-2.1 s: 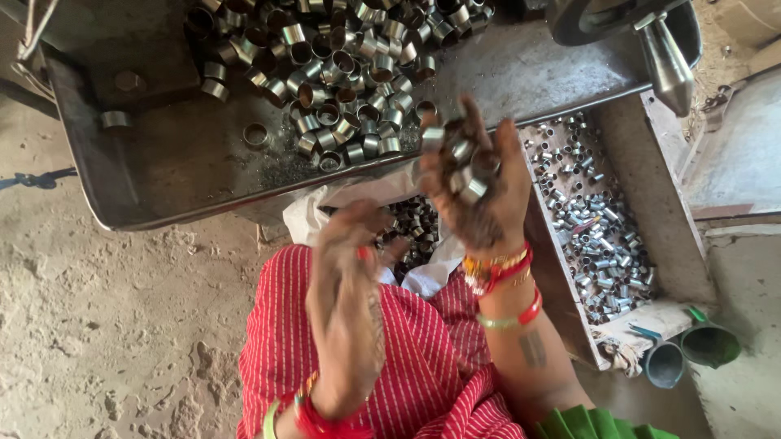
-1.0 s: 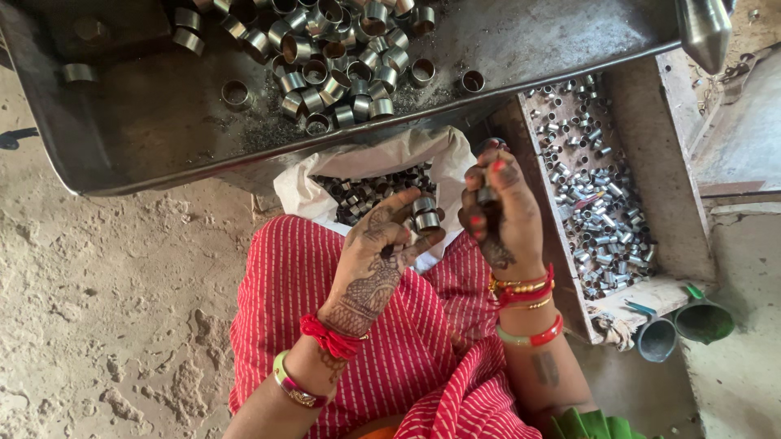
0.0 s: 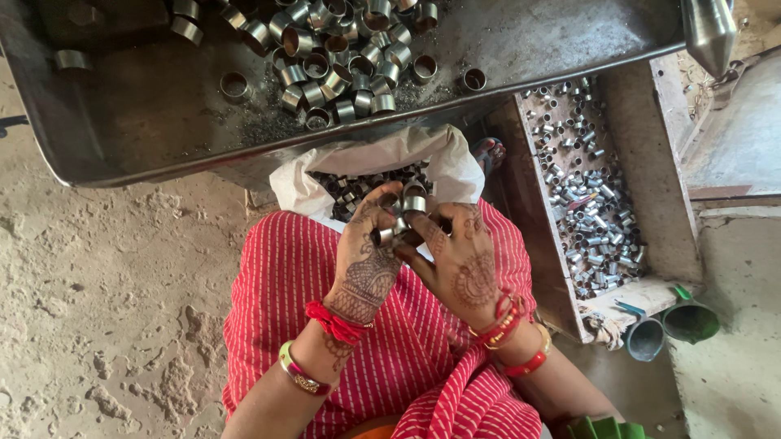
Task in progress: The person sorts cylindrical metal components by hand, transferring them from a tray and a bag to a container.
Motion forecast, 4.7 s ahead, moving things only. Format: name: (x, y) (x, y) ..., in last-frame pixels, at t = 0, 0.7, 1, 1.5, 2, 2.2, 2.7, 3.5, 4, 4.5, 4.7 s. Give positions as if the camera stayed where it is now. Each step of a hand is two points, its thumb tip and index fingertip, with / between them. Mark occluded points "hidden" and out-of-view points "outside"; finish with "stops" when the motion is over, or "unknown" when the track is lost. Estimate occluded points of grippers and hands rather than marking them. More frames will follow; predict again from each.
handful of metal rings: hidden hidden hidden (295, 31) (292, 40) (340, 101) (414, 232) (369, 204) (368, 204) (381, 218) (394, 229)
handful of metal rings: hidden hidden hidden (458, 63) (492, 39) (473, 125) (433, 202) (416, 215) (416, 217) (426, 202) hidden
left hand: (388, 220)/(395, 188) (399, 214)/(398, 189) (387, 199)/(403, 185) (346, 104)/(308, 23) (272, 14)/(280, 1) (306, 69)/(328, 49) (430, 245)/(430, 219) (385, 188)/(387, 176) (398, 198)/(397, 181) (366, 195)/(371, 186) (380, 205)/(400, 201)
right hand: (402, 253)/(417, 217) (613, 201)/(592, 191) (666, 167)/(673, 149) (461, 73)/(460, 36) (505, 33)/(470, 9) (492, 97)/(451, 85) (455, 191)/(424, 185) (443, 189)/(399, 192) (440, 195)/(403, 195) (440, 193)/(418, 190) (424, 212)/(408, 200)

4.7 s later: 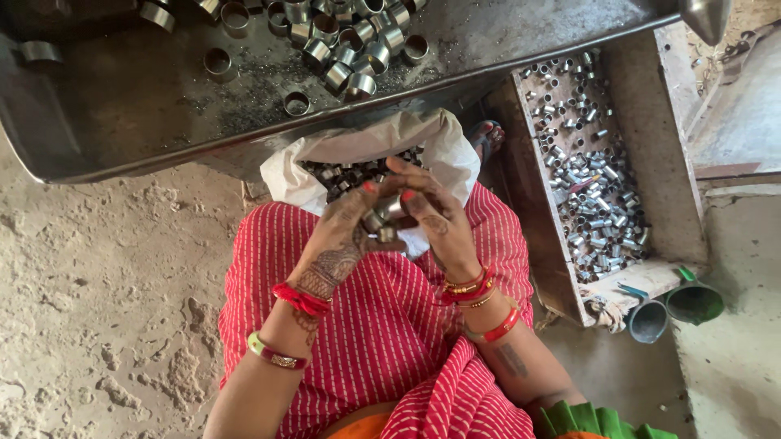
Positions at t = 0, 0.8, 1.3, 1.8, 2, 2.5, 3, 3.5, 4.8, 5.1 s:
handful of metal rings: (383, 217) (379, 205) (370, 203) (382, 200) (387, 195) (385, 195) (367, 190) hidden hidden hidden
few small metal rings: hidden hidden hidden hidden hidden hidden hidden (400, 33) (383, 213) (368, 210)
single shiny metal ring: hidden hidden hidden hidden hidden hidden hidden hidden (430, 18) outside
left hand: (367, 192)/(389, 189) (343, 180)/(379, 169) (337, 178)/(371, 169) (352, 176)/(387, 161) (361, 178)/(383, 167) (384, 211)/(379, 176) (377, 194)/(369, 168) (338, 177)/(369, 162) (369, 174)/(394, 173) (343, 163)/(386, 166)
right hand: (413, 199)/(397, 187) (363, 93)/outside outside (382, 175)/(369, 150) (428, 116)/(425, 113) unknown

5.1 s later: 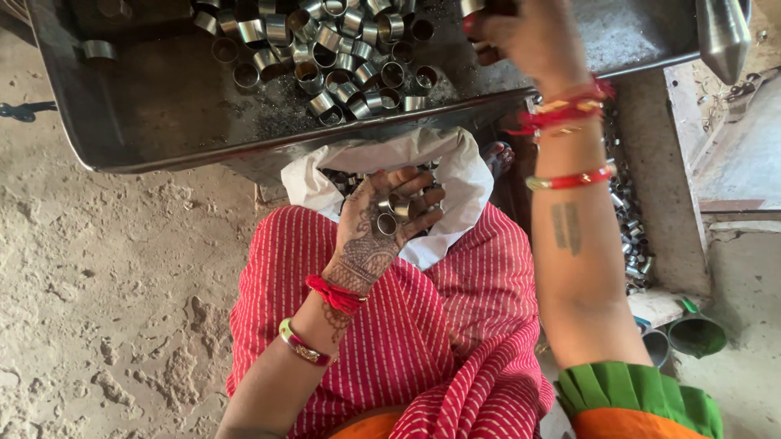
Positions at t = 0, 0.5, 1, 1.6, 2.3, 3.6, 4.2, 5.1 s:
few small metal rings: (393, 215) (404, 216) (406, 195) hidden hidden hidden hidden hidden
single shiny metal ring: (472, 7) (431, 184) (475, 165) hidden hidden hidden hidden hidden
handful of metal rings: hidden hidden hidden (307, 47) (306, 31) (377, 136) hidden hidden
handful of metal rings: hidden hidden hidden (455, 56) (441, 22) (446, 27) (447, 34) (477, 51)
left hand: (372, 169)/(413, 173) (384, 178)/(417, 169) (406, 185)/(422, 172) (331, 78)/(304, 18) (291, 38)/outside (391, 136)/(380, 115) (364, 111)/(340, 51) outside
right hand: (470, 21)/(471, 1) (434, 202)/(425, 170) (491, 172)/(473, 153) (430, 72)/(443, 32) (453, 13)/(449, 1) (409, 50)/outside (437, 51)/(447, 14) (518, 1)/(459, 13)

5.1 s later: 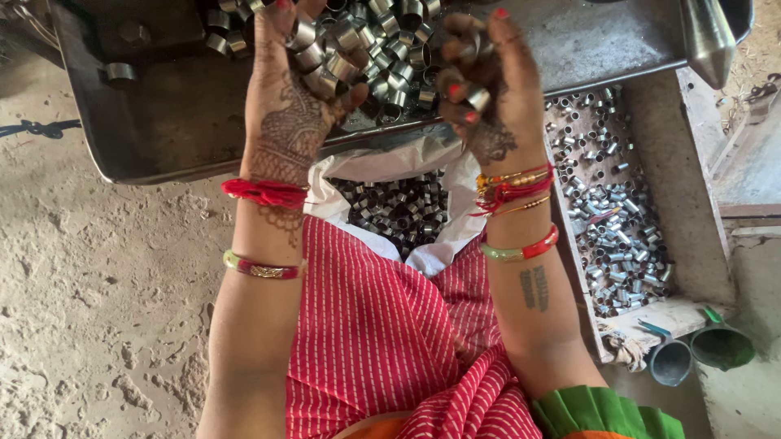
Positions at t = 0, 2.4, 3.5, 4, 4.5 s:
single shiny metal ring: (120, 72) (201, 45) hidden hidden hidden
handful of metal rings: hidden hidden (298, 84) (287, 57) (316, 47)
left hand: (271, 21)/(320, 10) (225, 68)/(186, 27) (335, 105)/(306, 52) (308, 68)/(303, 44) (331, 73)/(313, 39)

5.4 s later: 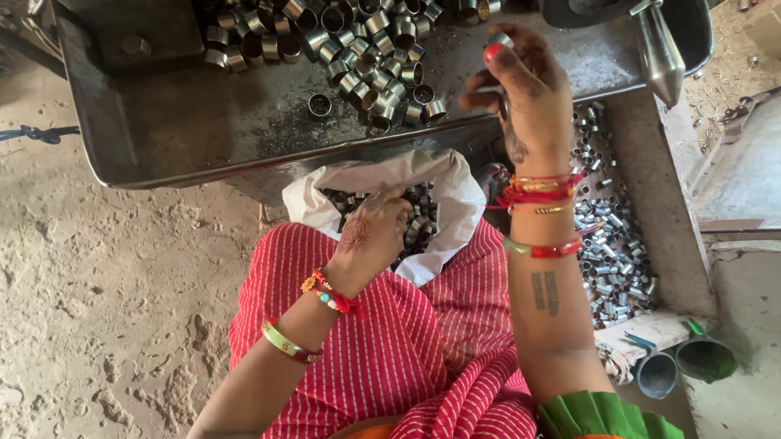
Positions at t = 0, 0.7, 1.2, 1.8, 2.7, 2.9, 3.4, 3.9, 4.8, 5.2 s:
handful of metal rings: hidden (350, 61) (333, 56) (338, 73) (383, 203) hidden hidden hidden hidden hidden
handful of metal rings: (500, 51) (427, 82) (447, 52) (474, 53) (528, 66) (507, 63) (502, 69) (528, 69) (494, 161) (510, 83)
handful of metal rings: hidden hidden hidden hidden hidden hidden (300, 44) (307, 55) (398, 227) (415, 220)
left hand: (400, 209)/(409, 204) (365, 113)/(361, 56) (307, 37)/(315, 16) (295, 44)/(322, 34) (402, 196)/(402, 176) (262, 72)/(241, 27) (328, 84)/(318, 32) (301, 57)/(302, 39) (409, 228)/(394, 207) (414, 228)/(419, 217)
right hand: (500, 53)/(494, 39) (405, 112)/(422, 51) (430, 65)/(444, 35) (444, 46)/(454, 34) (497, 62)/(497, 42) (492, 68)/(490, 49) (490, 71)/(489, 56) (538, 34)/(522, 31) (509, 127)/(486, 116) (519, 50)/(509, 48)

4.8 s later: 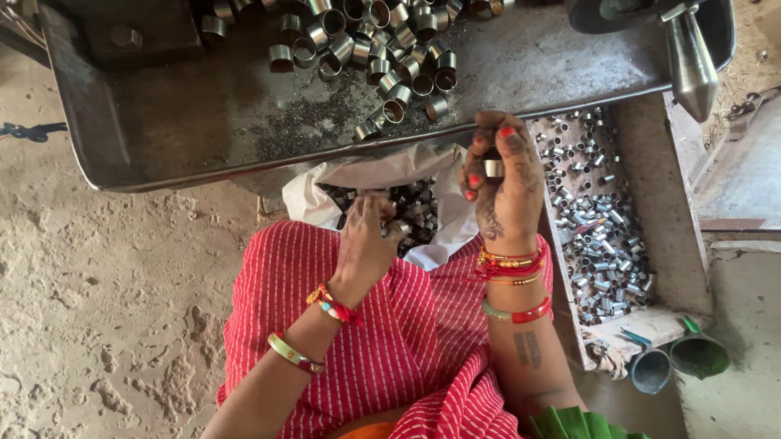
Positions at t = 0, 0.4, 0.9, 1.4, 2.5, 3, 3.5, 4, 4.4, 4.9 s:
handful of metal rings: (492, 165) (510, 83) (445, 62) (443, 56) (451, 60) (464, 55) (548, 145) (409, 239) hidden hidden
handful of metal rings: (393, 226) (410, 220) hidden hidden hidden hidden hidden hidden hidden hidden
handful of metal rings: hidden hidden (305, 34) (293, 18) (391, 223) hidden hidden hidden hidden hidden
handful of metal rings: hidden hidden hidden hidden hidden (366, 59) (358, 82) (366, 212) (390, 230) (390, 225)
left hand: (404, 227)/(389, 206) (409, 228)/(415, 218) (350, 87)/(325, 32) (289, 25)/outside (409, 225)/(418, 203) (393, 112)/(381, 42) (346, 73)/(341, 41) (357, 215)/(364, 186) (371, 210)/(386, 203) (384, 212)/(392, 203)
right hand: (508, 130)/(485, 117) (520, 49)/(510, 46) (410, 80)/(441, 38) (432, 67)/(447, 42) (436, 63)/(447, 43) (460, 54)/(458, 28) (567, 136)/(557, 114) (401, 229)/(390, 218) (430, 213)/(414, 201) (425, 218)/(416, 212)

